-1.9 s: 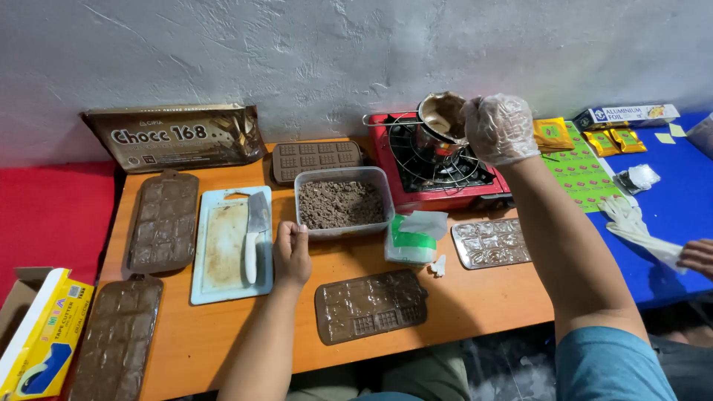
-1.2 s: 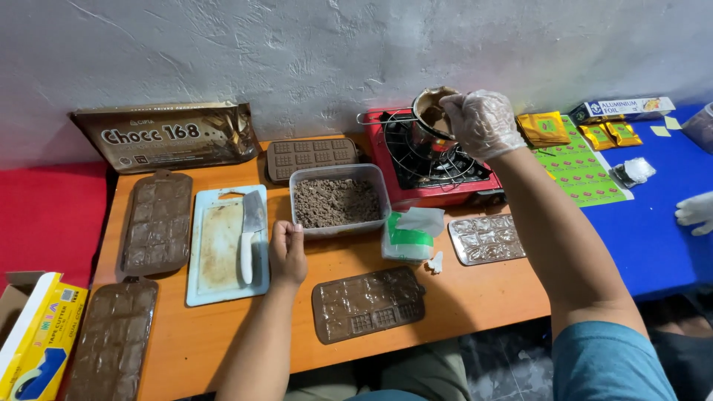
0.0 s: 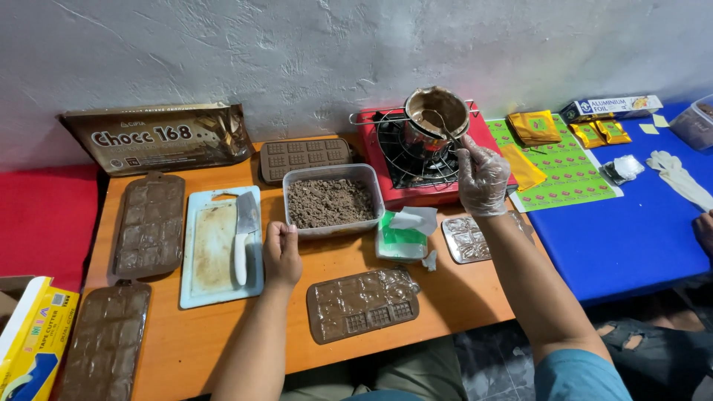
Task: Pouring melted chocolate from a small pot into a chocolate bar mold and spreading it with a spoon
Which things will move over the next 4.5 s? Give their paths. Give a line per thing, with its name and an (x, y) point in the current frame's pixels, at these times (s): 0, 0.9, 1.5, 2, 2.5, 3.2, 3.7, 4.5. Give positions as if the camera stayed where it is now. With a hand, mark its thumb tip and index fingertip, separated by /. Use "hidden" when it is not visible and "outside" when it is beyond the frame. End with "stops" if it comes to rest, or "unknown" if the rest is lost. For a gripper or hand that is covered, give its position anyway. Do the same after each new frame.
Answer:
small metal melting pot with wire handle: (436, 114) (436, 114) (436, 114) (437, 116) (439, 107) (447, 97) (452, 92) (443, 89)
metal spoon: (444, 125) (453, 129) (447, 131) (459, 126) (465, 122) (471, 117) (477, 117) (470, 116)
left hand: (291, 227)/(291, 238) (282, 234)/(276, 238) (376, 178)/(365, 157) (393, 130)/(379, 110) (398, 121)/(375, 110) (404, 118)/(377, 104) (411, 112)/(384, 101) (398, 118)/(366, 104)
right hand: (460, 153)/(461, 136) (464, 159)/(461, 155) (463, 162)/(459, 159) (471, 155)/(467, 154) (480, 154)/(475, 149) (489, 152)/(482, 145) (492, 151)/(490, 141) (499, 141)/(497, 136)

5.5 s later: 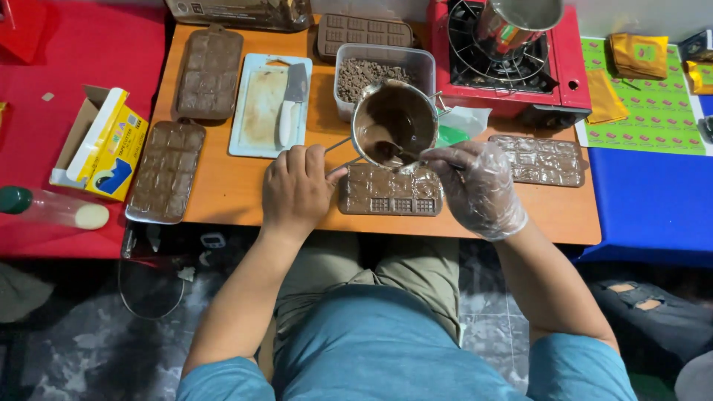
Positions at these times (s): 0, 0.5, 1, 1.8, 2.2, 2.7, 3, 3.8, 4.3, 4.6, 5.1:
small metal melting pot with wire handle: (394, 125) (350, 118) (343, 119) (354, 133) (356, 132) (364, 124) (367, 121) (364, 101) (357, 101) stops
metal spoon: (405, 154) (358, 139) (344, 125) (358, 144) (367, 143) (370, 133) (386, 133) (390, 147) (386, 119) (379, 116) (397, 133)
left hand: (345, 172)/(316, 153) (314, 168)/(281, 150) (304, 168)/(276, 149) (310, 173)/(286, 153) (310, 172)/(287, 151) (318, 164)/(295, 141) (321, 159)/(297, 138) (330, 146)/(300, 133) stops
right hand: (429, 155)/(419, 155) (380, 141)/(372, 143) (368, 137)/(359, 136) (381, 151)/(371, 151) (391, 148)/(382, 147) (395, 140)/(384, 141) (408, 137)/(399, 133) (414, 144)/(405, 144) (424, 140)/(419, 128) (404, 136)/(400, 130) (425, 126)/(416, 131)

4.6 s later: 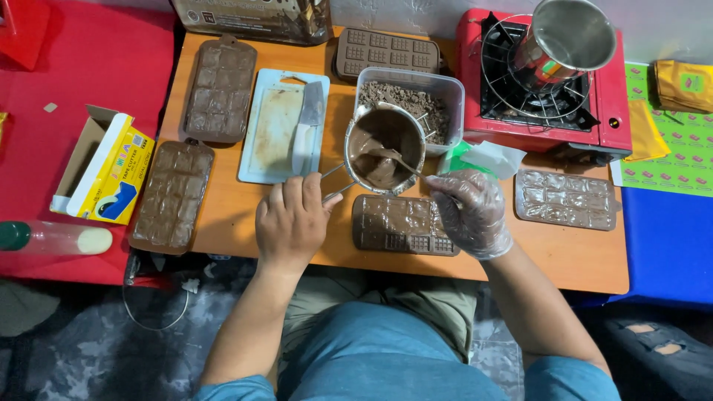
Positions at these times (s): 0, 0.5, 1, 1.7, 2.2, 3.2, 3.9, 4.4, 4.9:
metal spoon: (404, 164) (421, 174) (420, 152) (421, 160) (411, 173) (409, 151) (426, 172) (430, 143) (437, 138)
right hand: (432, 188)/(427, 181) (452, 169)/(442, 173) (462, 169)/(448, 159) (439, 173)/(437, 169) (436, 174)/(425, 175) (424, 160)/(421, 154) (453, 162)/(445, 166) (475, 155)/(470, 153) (485, 166)/(477, 160)

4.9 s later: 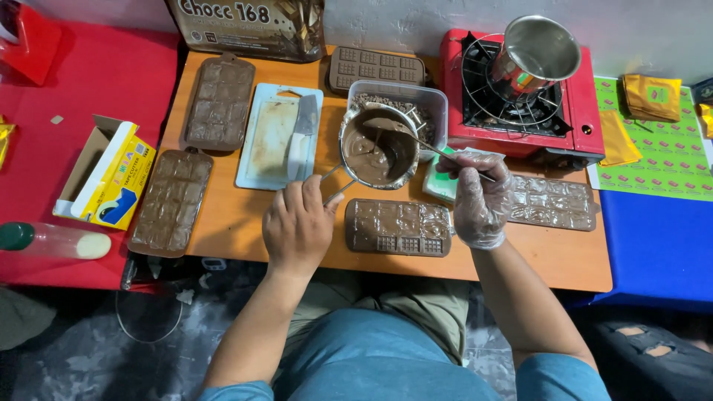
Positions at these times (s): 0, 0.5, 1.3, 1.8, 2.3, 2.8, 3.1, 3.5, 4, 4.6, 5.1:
metal spoon: (421, 143) (407, 161) (405, 155) (409, 158) (408, 144) (421, 165) (414, 173) (398, 157) (411, 148) (407, 168) (393, 156)
right hand: (465, 167)/(459, 162) (439, 162)/(432, 160) (444, 159)/(438, 158) (445, 165)/(441, 164) (425, 157)/(420, 157) (454, 166)/(445, 169) (445, 167)/(436, 169) (430, 167)/(423, 163) (445, 166)/(436, 166) (435, 164)/(429, 165) (428, 178)/(416, 176)

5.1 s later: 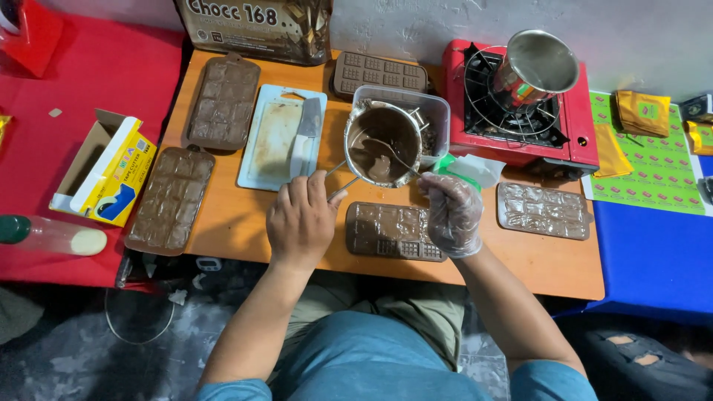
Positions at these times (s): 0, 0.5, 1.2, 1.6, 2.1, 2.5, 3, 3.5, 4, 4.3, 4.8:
metal spoon: (400, 159) (419, 177) (420, 178) (419, 179) (416, 175) (413, 175) (414, 180) (410, 173) (416, 159) (406, 157) (420, 150)
small crumpled white tissue: hidden hidden (476, 215) (432, 215) (383, 193) stops
right hand: (434, 183)/(422, 180) (469, 189)/(464, 167) (471, 217)/(479, 220) (429, 217)/(433, 216) (381, 189)/(397, 182) (382, 197)/(395, 194) (416, 190)/(415, 197) (431, 189)/(429, 176) (437, 176)/(431, 169) (432, 179)/(420, 166) (443, 174)/(433, 159)

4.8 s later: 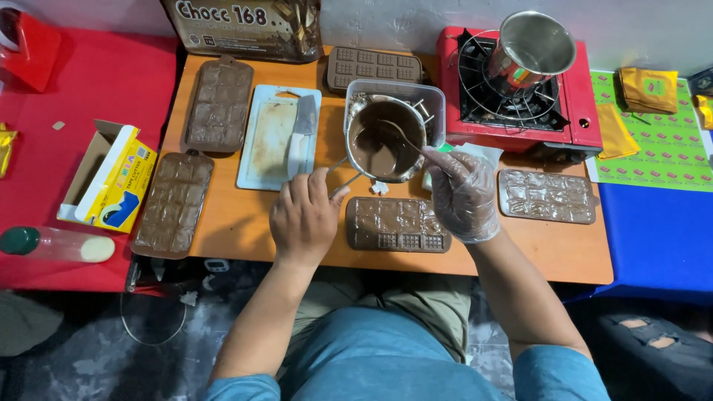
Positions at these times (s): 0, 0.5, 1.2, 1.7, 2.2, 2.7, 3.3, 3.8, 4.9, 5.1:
small metal melting pot with wire handle: (385, 138) (384, 139) (382, 140) (381, 142) (374, 138) (376, 139) (381, 139) (382, 141) (395, 151) (392, 147)
metal spoon: (409, 141) (401, 150) (410, 152) (436, 168) (426, 241) (415, 249) stops
right hand: (434, 164)/(423, 150) (447, 145)/(434, 139) (461, 153)/(450, 149) (491, 172)/(481, 167) (471, 247)/(456, 239) (441, 267)/(435, 259) (449, 266)/(443, 261) (445, 272)/(440, 265) stops

